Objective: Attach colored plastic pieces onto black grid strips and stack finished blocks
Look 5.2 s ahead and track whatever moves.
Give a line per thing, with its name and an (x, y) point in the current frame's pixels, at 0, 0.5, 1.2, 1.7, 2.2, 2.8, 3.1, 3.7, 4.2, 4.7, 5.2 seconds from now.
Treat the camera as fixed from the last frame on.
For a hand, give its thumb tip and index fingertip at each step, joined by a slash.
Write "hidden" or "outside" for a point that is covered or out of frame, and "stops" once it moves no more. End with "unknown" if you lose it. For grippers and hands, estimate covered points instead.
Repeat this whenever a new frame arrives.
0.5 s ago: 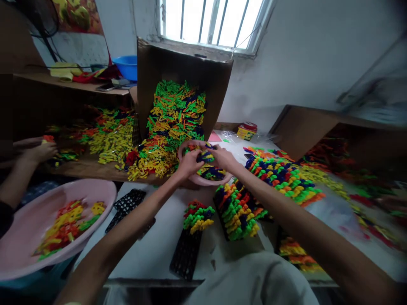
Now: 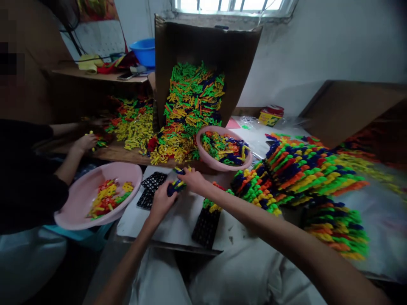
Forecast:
handful of mixed plastic pieces: (179, 180) (184, 180) (194, 184) stops
bunch of orange plastic pieces: hidden hidden (179, 203) (194, 218) (192, 212) (194, 203) (197, 204) (201, 204) (202, 205) (200, 200) (202, 203)
bunch of navy plastic pieces: hidden hidden (238, 229) (229, 223) (225, 215) (222, 210) stops
left hand: (176, 191)/(176, 183) (180, 182)/(174, 175) (177, 203)/(174, 200) (199, 230)/(198, 225) (204, 217)/(199, 211) (204, 211)/(198, 203) (204, 211)/(201, 207) (204, 208)/(203, 206) stops
right hand: (186, 187)/(180, 177) (191, 173)/(188, 173) (223, 234)/(215, 230) (222, 221)/(220, 222) (218, 211)/(220, 217) stops

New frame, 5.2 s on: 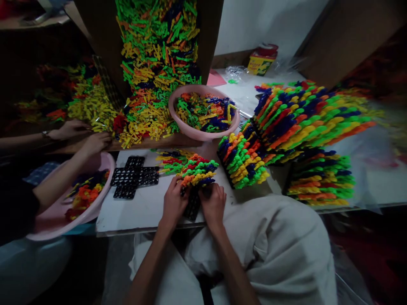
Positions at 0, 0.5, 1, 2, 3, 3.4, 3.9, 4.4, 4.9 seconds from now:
small bunch of yellow plastic pieces: hidden hidden hidden hidden (182, 214) (189, 203) (193, 188) stops
left hand: (189, 186)/(190, 181) (185, 187)/(186, 187) (188, 185)/(189, 183) (180, 189)/(185, 186) (180, 214)/(178, 216) (193, 212)/(190, 208) (192, 193)/(188, 190) stops
right hand: (202, 186)/(205, 189) (202, 187)/(205, 187) (202, 187)/(205, 187) (204, 186)/(207, 187) (190, 223)/(186, 217) (198, 213)/(193, 208) (209, 182)/(207, 180) (209, 186)/(206, 186) (200, 189)/(198, 183)

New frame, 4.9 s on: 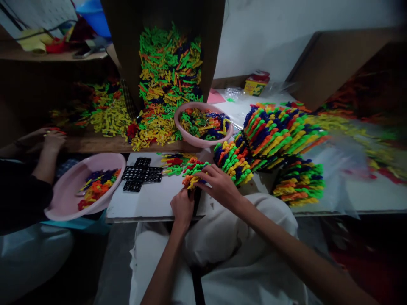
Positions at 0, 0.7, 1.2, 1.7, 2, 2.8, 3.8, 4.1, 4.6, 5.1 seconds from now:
bunch of green plastic pieces: (174, 170) (174, 170) (174, 170) (166, 175) (203, 187) (201, 184) (200, 185) (199, 184) hidden hidden
left hand: (192, 188)/(189, 189) (192, 188)/(192, 189) (163, 173)/(166, 169) (171, 189)/(171, 189) (202, 201)/(204, 198) (199, 193)/(197, 188) (197, 190)/(195, 187) (192, 194)/(193, 187) (186, 187)/(189, 186) (169, 165)/(168, 166)
right hand: (196, 181)/(194, 177) (195, 175)/(196, 178) (195, 175)/(195, 175) (204, 183)/(200, 175) (206, 192)/(201, 182) (204, 183)/(204, 183) (203, 181)/(204, 182) (202, 181)/(203, 183) (201, 180)/(201, 181) (201, 180)/(200, 177)

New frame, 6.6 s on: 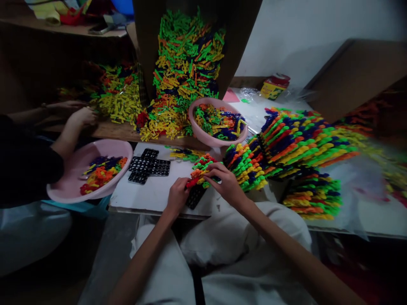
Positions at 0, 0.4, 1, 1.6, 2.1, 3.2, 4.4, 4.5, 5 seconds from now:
bunch of red plastic pieces: (192, 182) (194, 177) (195, 176) (198, 177) (198, 176) (198, 175) (200, 174) (200, 174) hidden
bunch of navy and yellow plastic pieces: hidden hidden hidden (184, 156) (182, 153) (197, 183) (198, 182) (198, 181) (192, 185)
left hand: (190, 183)/(193, 182) (192, 182)/(192, 180) (171, 156)/(177, 151) (174, 157)/(176, 157) (180, 162)/(178, 163) (197, 187)/(195, 184) (199, 188)/(196, 187) stops
right hand: (205, 176)/(205, 179) (205, 176)/(204, 178) (207, 177)/(207, 178) (207, 177)/(206, 178) (207, 179)/(205, 177) (209, 179)/(205, 177) (216, 184)/(210, 183) stops

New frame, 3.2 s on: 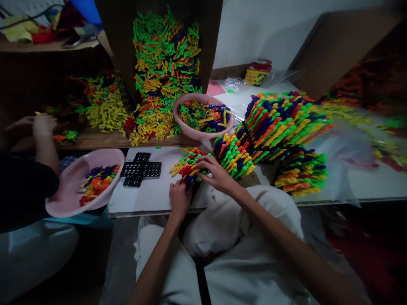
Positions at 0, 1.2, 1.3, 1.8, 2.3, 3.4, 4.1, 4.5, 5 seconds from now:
bunch of green plastic pieces: hidden hidden hidden hidden hidden hidden (167, 141) (200, 187) (212, 206)
right hand: (198, 173)/(194, 171) (205, 177)/(199, 176) (205, 176)/(199, 175) (206, 175)/(201, 176) (206, 175)/(202, 177) (195, 171)/(197, 172) (196, 169)/(196, 169) (206, 187)/(204, 185) (219, 200)/(209, 194)

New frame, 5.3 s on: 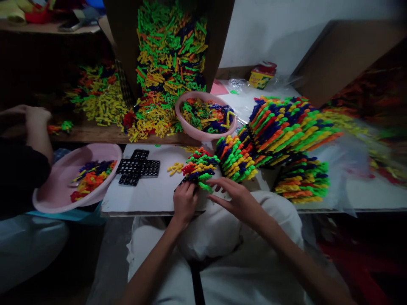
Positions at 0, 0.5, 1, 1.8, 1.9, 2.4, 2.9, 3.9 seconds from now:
black grid strip with colored pieces: (194, 177) (196, 175) (195, 172) (195, 165) (195, 167) (194, 172) (189, 175) (194, 171)
bunch of green plastic pieces: (204, 182) (200, 178) stops
left hand: (196, 189)/(198, 189) (195, 187)/(195, 185) (195, 187)/(194, 184) (181, 179)/(183, 176) (173, 162)/(176, 158) (180, 156)/(178, 160) (178, 179)/(178, 176) (187, 178)/(185, 178)
right hand: (210, 195)/(207, 186) (204, 180)/(202, 180) (204, 180)/(201, 178) (205, 177)/(205, 179) (203, 177)/(204, 178) stops

